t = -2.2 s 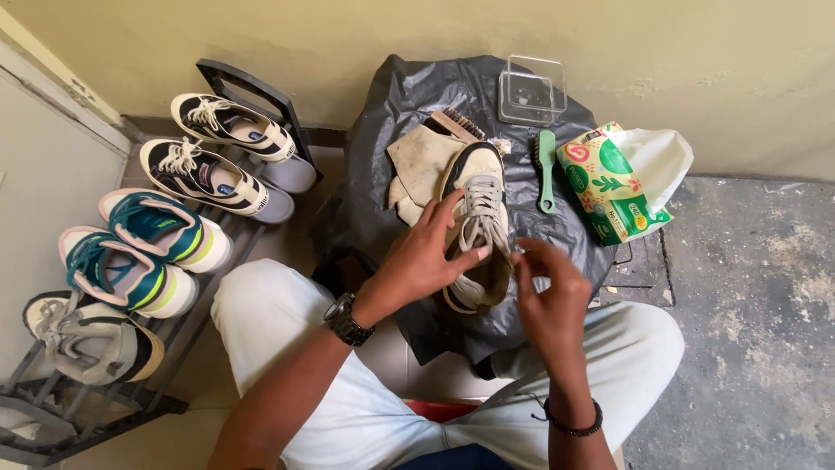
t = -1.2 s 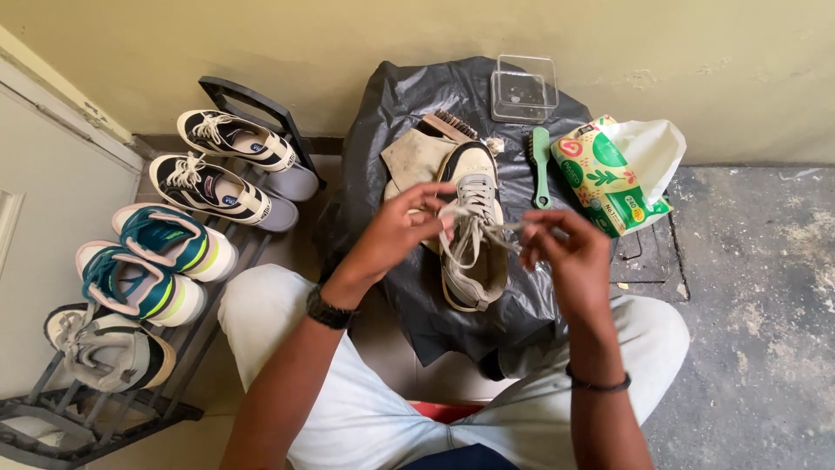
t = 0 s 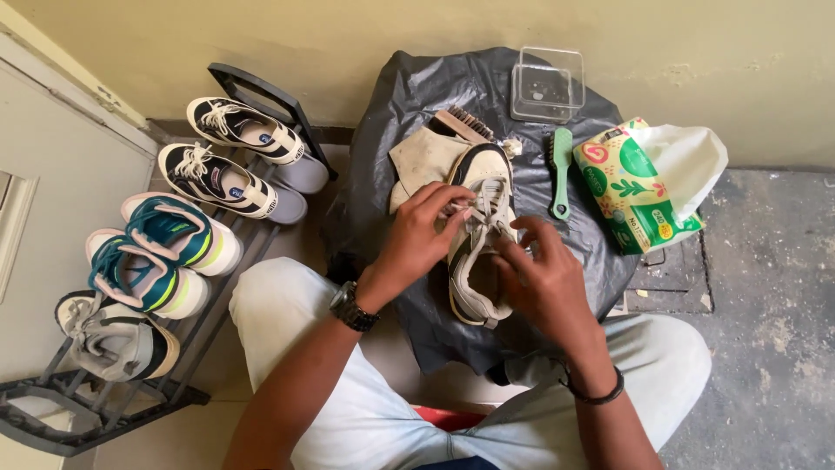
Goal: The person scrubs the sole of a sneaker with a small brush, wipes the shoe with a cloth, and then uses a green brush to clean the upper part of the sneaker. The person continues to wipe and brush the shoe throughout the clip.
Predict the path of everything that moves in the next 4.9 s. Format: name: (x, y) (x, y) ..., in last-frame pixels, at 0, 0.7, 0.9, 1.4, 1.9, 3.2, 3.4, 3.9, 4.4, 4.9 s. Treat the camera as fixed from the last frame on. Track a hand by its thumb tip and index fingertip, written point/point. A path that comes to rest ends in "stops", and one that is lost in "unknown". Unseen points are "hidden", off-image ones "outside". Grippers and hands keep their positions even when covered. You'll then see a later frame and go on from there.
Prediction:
cream, black and grey sneaker: (480, 231) (481, 224) (488, 224) (521, 216) (506, 221) (439, 167) (439, 165) (442, 168) (433, 172) (448, 175)
green plastic brush: (561, 171) (561, 171) (561, 171) (561, 171) (561, 171) (553, 80) (550, 82) (553, 83) (596, 90) (494, 246)
left hand: (467, 213)/(475, 196) (507, 284)/(519, 279) (528, 310)/(521, 274) (499, 227)/(515, 236) (483, 241)/(482, 237) (410, 203)/(403, 195) (409, 202)/(408, 189) (412, 200)/(414, 185) (416, 202)/(417, 193) (421, 209)/(432, 187)
right hand: (499, 255)/(501, 246) (498, 244)/(500, 238) (504, 243)/(508, 241) (502, 248)/(506, 253) (572, 220)/(568, 219) (565, 97)/(564, 87) (568, 100)/(563, 91) (568, 98)/(565, 90) (600, 109)/(602, 100) (503, 264)/(499, 238)

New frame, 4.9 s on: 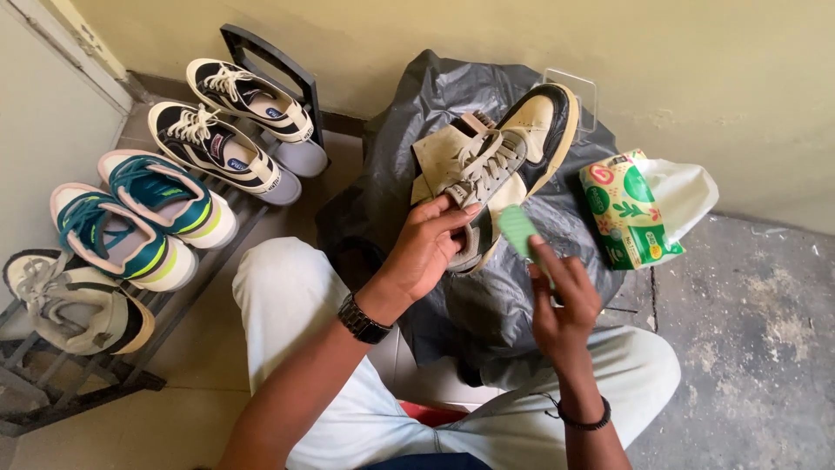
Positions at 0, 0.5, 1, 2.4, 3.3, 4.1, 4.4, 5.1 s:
cream, black and grey sneaker: (506, 176) (503, 182) (501, 187) (479, 170) (478, 164) (493, 173) (481, 161) (495, 164)
green plastic brush: (531, 249) (504, 254) (511, 248) (488, 251) (482, 242) (528, 168) (489, 252) (533, 156)
left hand: (479, 205)/(483, 186) (459, 212)/(467, 198) (455, 207)/(464, 201) (455, 204)/(451, 204) (446, 196)/(452, 190) (468, 193)/(473, 194) (454, 182)/(459, 177) (471, 211)/(476, 201)
right hand: (534, 267)/(538, 242) (533, 275)/(511, 259) (532, 258)/(517, 256) (487, 282)/(489, 259) (476, 276)/(484, 250) (520, 211)/(530, 179) (484, 289)/(489, 261) (528, 197)/(534, 166)

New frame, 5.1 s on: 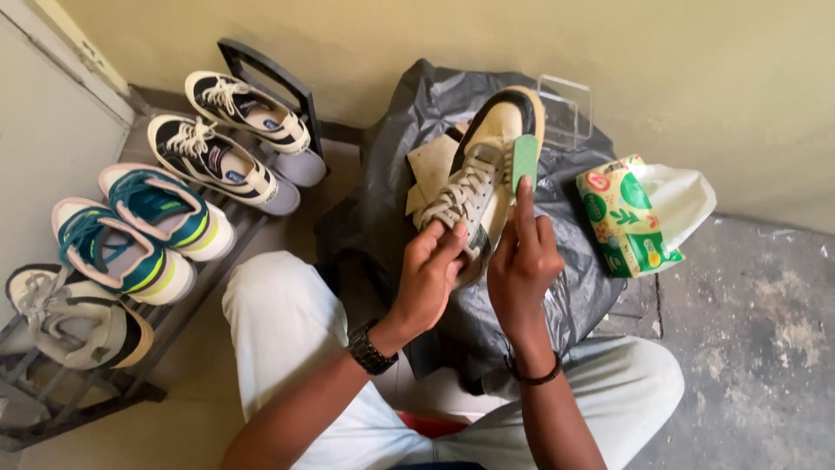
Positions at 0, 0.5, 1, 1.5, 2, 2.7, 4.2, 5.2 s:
cream, black and grey sneaker: (488, 183) (482, 185) (484, 180) (481, 173) (474, 176) (470, 173) (514, 198) (500, 206)
green plastic brush: (524, 176) (520, 172) (519, 168) (527, 173) (484, 246) (482, 261) (587, 141) (590, 189)
left hand: (464, 230)/(470, 218) (461, 235)/(470, 238) (465, 224)/(472, 225) (463, 206)/(473, 211) (445, 211)/(456, 208) (433, 202)/(429, 200) (496, 248)/(486, 277) (491, 255)/(496, 247)
right hand: (520, 216)/(525, 187) (522, 213)/(519, 179) (518, 209)/(517, 176) (520, 214)/(528, 184) (483, 281)/(484, 251) (481, 294)/(485, 270) (585, 185)/(582, 146) (596, 223)/(588, 193)

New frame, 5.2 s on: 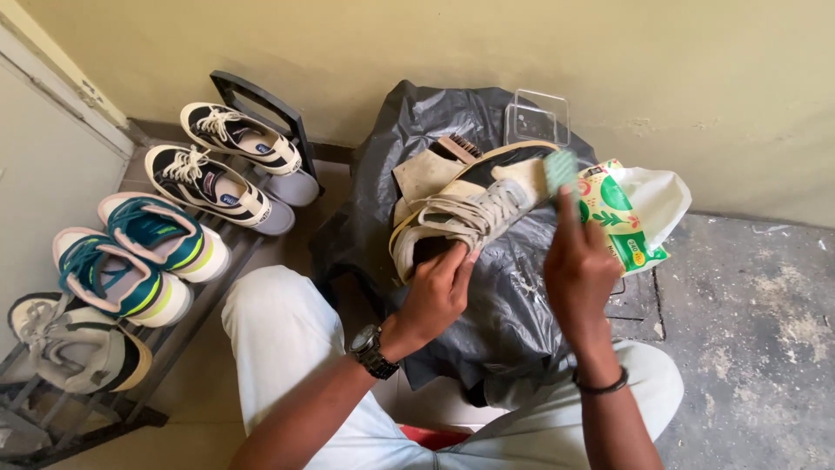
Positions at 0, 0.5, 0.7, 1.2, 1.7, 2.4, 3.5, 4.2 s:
cream, black and grey sneaker: (478, 209) (474, 211) (473, 215) (486, 222) (494, 238) (497, 279) (483, 293) (480, 297)
green plastic brush: (562, 187) (510, 201) (559, 177) (536, 193) (575, 212) (517, 252) (525, 282) (524, 285)
left hand: (472, 257)/(476, 249) (471, 257)/(478, 244) (481, 261)/(490, 247) (481, 269)/(496, 252) (459, 253)/(478, 254) (458, 254)/(480, 241) (437, 277)/(455, 286) (489, 242)/(469, 252)
right hand: (571, 219)/(560, 190) (524, 231)/(508, 204) (565, 206)/(553, 181) (552, 219)/(536, 202) (598, 256)/(583, 216) (537, 284)/(523, 251) (531, 319)/(535, 282) (524, 322)/(532, 287)

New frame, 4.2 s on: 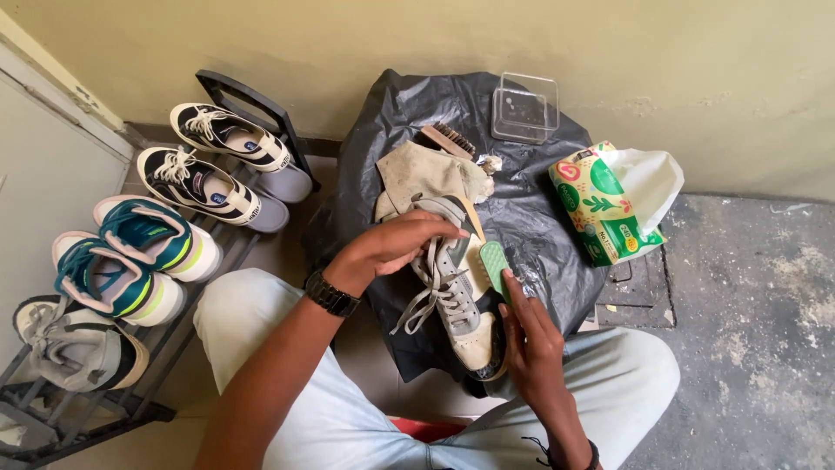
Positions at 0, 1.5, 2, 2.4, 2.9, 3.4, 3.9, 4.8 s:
green plastic brush: (501, 274) (464, 253) (465, 270) (470, 307) (460, 299) (450, 285) (443, 281) (442, 237)
left hand: (465, 231)/(446, 242) (448, 221)/(451, 234) (447, 220)/(418, 238) (445, 221)/(421, 240) (445, 226)/(441, 218) (441, 214)/(439, 210) (435, 220)/(452, 225) (425, 192)/(436, 203)
right hand: (503, 312)/(508, 276) (473, 282)/(476, 253) (481, 305)/(476, 267) (489, 347)/(481, 305) (475, 344)/(471, 301) (460, 326)/(462, 285) (462, 326)/(454, 280) (454, 278)/(457, 234)

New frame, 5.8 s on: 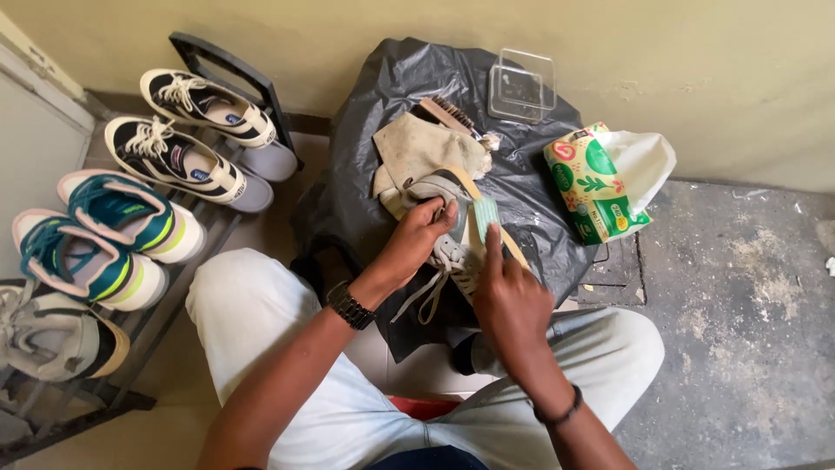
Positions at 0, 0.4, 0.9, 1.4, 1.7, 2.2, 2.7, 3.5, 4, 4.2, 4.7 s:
cream, black and grey sneaker: (467, 245) (467, 251) (435, 224) (396, 203) (394, 203) (394, 208) (412, 231) (419, 244) stops
green plastic brush: (489, 227) (520, 276) (535, 210) (536, 231) stops
beige cloth: (425, 151) (425, 151) (425, 151) (449, 160) (450, 163) (466, 183) (484, 176) (444, 195) (446, 175) (447, 159) (452, 199)
left hand: (470, 198)/(452, 188) (465, 216)/(446, 198) (415, 182)/(418, 181) (354, 142)/(379, 142) (363, 130)/(387, 125) (368, 130)/(392, 125) (396, 158)/(411, 165) (402, 145)/(427, 185) (413, 148)/(425, 156) (420, 138)/(436, 152) (410, 145)/(431, 178)
right hand: (496, 271)/(495, 227) (532, 326)/(524, 280) (542, 215)/(542, 226) (450, 184)/(472, 192) (481, 177)/(483, 171) (516, 173)/(505, 178) (524, 186)/(527, 178) (447, 276)/(424, 263) (422, 250)/(419, 226) (427, 226)/(424, 211) (455, 289)/(445, 280)

